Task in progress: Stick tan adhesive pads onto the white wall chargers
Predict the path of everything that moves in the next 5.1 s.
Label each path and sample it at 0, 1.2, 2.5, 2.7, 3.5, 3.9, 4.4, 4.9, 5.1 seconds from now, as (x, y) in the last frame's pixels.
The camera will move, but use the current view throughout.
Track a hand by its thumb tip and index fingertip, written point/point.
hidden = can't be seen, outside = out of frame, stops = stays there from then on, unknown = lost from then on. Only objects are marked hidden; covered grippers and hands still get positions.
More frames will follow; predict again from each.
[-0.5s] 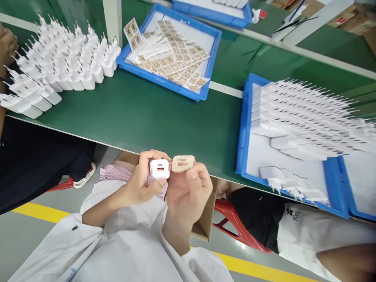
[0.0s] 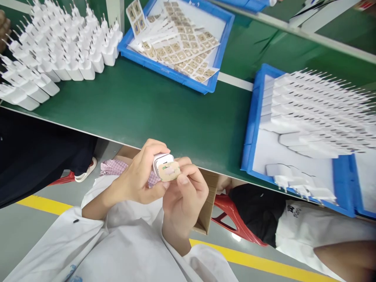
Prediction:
white wall charger: (161, 163) (161, 165) (161, 163) (167, 161) (170, 167) (172, 170) (170, 167) (170, 169) (170, 171)
tan adhesive pad: (169, 171) (168, 167) (163, 165) (168, 163) (175, 168) (177, 171) (173, 168) (175, 169) (173, 171)
left hand: (175, 184)/(174, 155) (177, 189)/(175, 157) (143, 161)/(164, 157) (150, 176)/(168, 159) (171, 155)/(177, 162) (178, 158)/(178, 166) (166, 147)/(173, 166) (168, 146)/(174, 169) (164, 148)/(172, 172)
right hand: (179, 170)/(175, 183) (177, 167)/(175, 181) (175, 160)/(167, 159) (160, 156)/(167, 159) (177, 175)/(176, 165) (178, 177)/(180, 170) (175, 178)/(169, 182) (176, 181)/(171, 186) (176, 179)/(174, 188)

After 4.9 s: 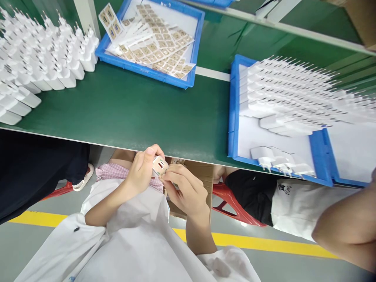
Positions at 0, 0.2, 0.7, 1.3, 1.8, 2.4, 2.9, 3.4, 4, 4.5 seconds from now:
white wall charger: (159, 166) (158, 167) (160, 173) (176, 157) (304, 177) (303, 164) stops
tan adhesive pad: (160, 165) (159, 167) (188, 152) hidden hidden hidden hidden hidden hidden hidden
sheet of tan adhesive pads: hidden hidden hidden hidden hidden hidden hidden (150, 35) (134, 149) (126, 141)
left hand: (149, 144)/(161, 165) (146, 146)/(160, 168) (145, 157)/(161, 172) (191, 164)/(183, 151) (239, 178)/(229, 165) (179, 163)/(178, 167) (150, 157)/(156, 163) (119, 142)/(133, 147) (127, 160)/(127, 170) (117, 108)/(126, 120)
right hand: (163, 176)/(157, 181) (163, 174)/(161, 183) (196, 155)/(193, 162) (189, 168)/(188, 164) (335, 185)/(319, 172) (357, 155)/(332, 161) (160, 62)/(170, 41) (140, 69)/(138, 70) (129, 185)/(125, 167) (147, 134)/(147, 139)

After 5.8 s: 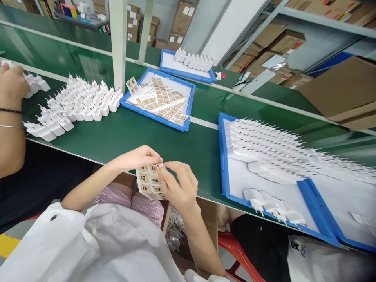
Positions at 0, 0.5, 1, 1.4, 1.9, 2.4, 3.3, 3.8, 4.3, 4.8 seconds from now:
sheet of tan adhesive pads: (151, 180) (172, 173) (172, 176) (162, 155) stops
tan adhesive pad: hidden (175, 155) (170, 164) (162, 152) (173, 140) (175, 149) (163, 184) (157, 190) (155, 190) (154, 189)
white wall charger: hidden hidden hidden hidden hidden (109, 121) (147, 185) stops
left hand: (167, 163)/(154, 169) (182, 144)/(165, 148) (172, 135)/(163, 137) (131, 131)/(136, 129) (101, 119)/(106, 124) (111, 125)/(114, 123) (150, 182)/(157, 181) (155, 203)/(160, 180) (155, 198)/(160, 181) (154, 197)/(159, 180)
right hand: (162, 168)/(156, 171) (180, 159)/(176, 163) (173, 166)/(174, 172) (166, 150)/(166, 156) (177, 141)/(177, 149) (179, 150)/(180, 159) (167, 188)/(162, 199) (163, 193)/(159, 203) (160, 195)/(156, 203) (158, 194)/(156, 203)

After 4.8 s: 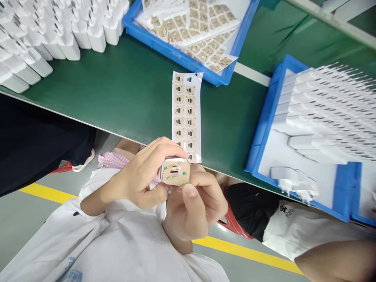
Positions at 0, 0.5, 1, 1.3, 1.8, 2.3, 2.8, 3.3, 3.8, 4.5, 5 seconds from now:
tan adhesive pad: (176, 172) (176, 170) (175, 167) (172, 163) (164, 164) (169, 165) (167, 169) (165, 168) (162, 162) (164, 157) (166, 159)
white wall charger: (170, 168) (171, 168) (171, 165) (169, 163) (163, 162) (167, 165) (165, 166) (164, 166) (161, 161) (162, 157) (165, 159)
left hand: (178, 186)/(190, 163) (184, 194)/(192, 162) (188, 186)/(188, 161) (172, 161)/(183, 160) (144, 167)/(175, 151) unknown
right hand: (184, 182)/(178, 193) (184, 178)/(178, 189) (182, 175)/(177, 188) (174, 170)/(177, 188) (171, 156)/(176, 175) (163, 152)/(177, 169) (156, 175)/(162, 158) (166, 151)/(169, 165) (169, 160)/(160, 154) (159, 168)/(161, 160) (162, 167)/(159, 174)

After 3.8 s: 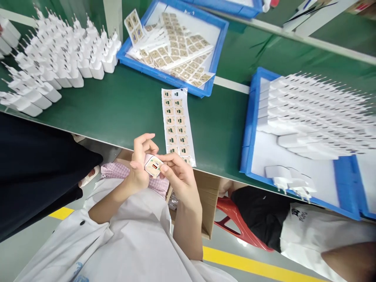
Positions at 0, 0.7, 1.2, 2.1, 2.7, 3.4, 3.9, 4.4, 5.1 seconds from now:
tan adhesive pad: (154, 166) (156, 162) (158, 163) (161, 162) (159, 167) hidden hidden hidden hidden
white wall charger: (153, 165) (155, 162) (157, 162) (160, 161) (158, 168) (156, 156) (183, 164) (231, 176) (338, 187)
left hand: (131, 165)/(153, 137) (133, 149)/(157, 137) (140, 150)/(159, 137) (155, 149)/(161, 141) (161, 175)/(163, 167) (164, 168)/(164, 151) (185, 176)/(190, 159) (204, 174)/(207, 153) (160, 120)/(159, 112)
right hand: (160, 164)/(154, 160) (154, 172)/(153, 165) (156, 172)/(153, 178) (162, 169)/(157, 172) (166, 169)/(164, 178) (172, 177)/(174, 182) (176, 184)/(174, 179) (230, 179)/(229, 167) (345, 174)/(340, 188)

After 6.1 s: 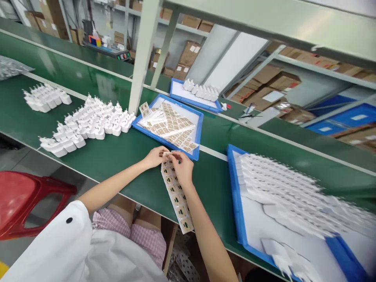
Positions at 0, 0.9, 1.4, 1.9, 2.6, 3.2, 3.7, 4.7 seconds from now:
sheet of tan adhesive pads: (177, 192) (174, 173) stops
tan adhesive pad: (168, 157) (176, 182) (170, 175) (178, 187) (206, 224) (178, 243) (176, 240) (174, 235)
white wall charger: hidden (49, 150) (56, 148) (25, 156) (172, 230) stops
left hand: (169, 159)/(170, 155) (155, 157)/(154, 155) (45, 156)/(55, 135) (31, 155)/(31, 155) (174, 246)/(183, 224) (178, 265)/(182, 229) (179, 263)/(181, 228) (177, 244)/(180, 226)
right hand: (172, 154)/(170, 154) (174, 182)/(176, 186) (168, 171)/(171, 172) unknown

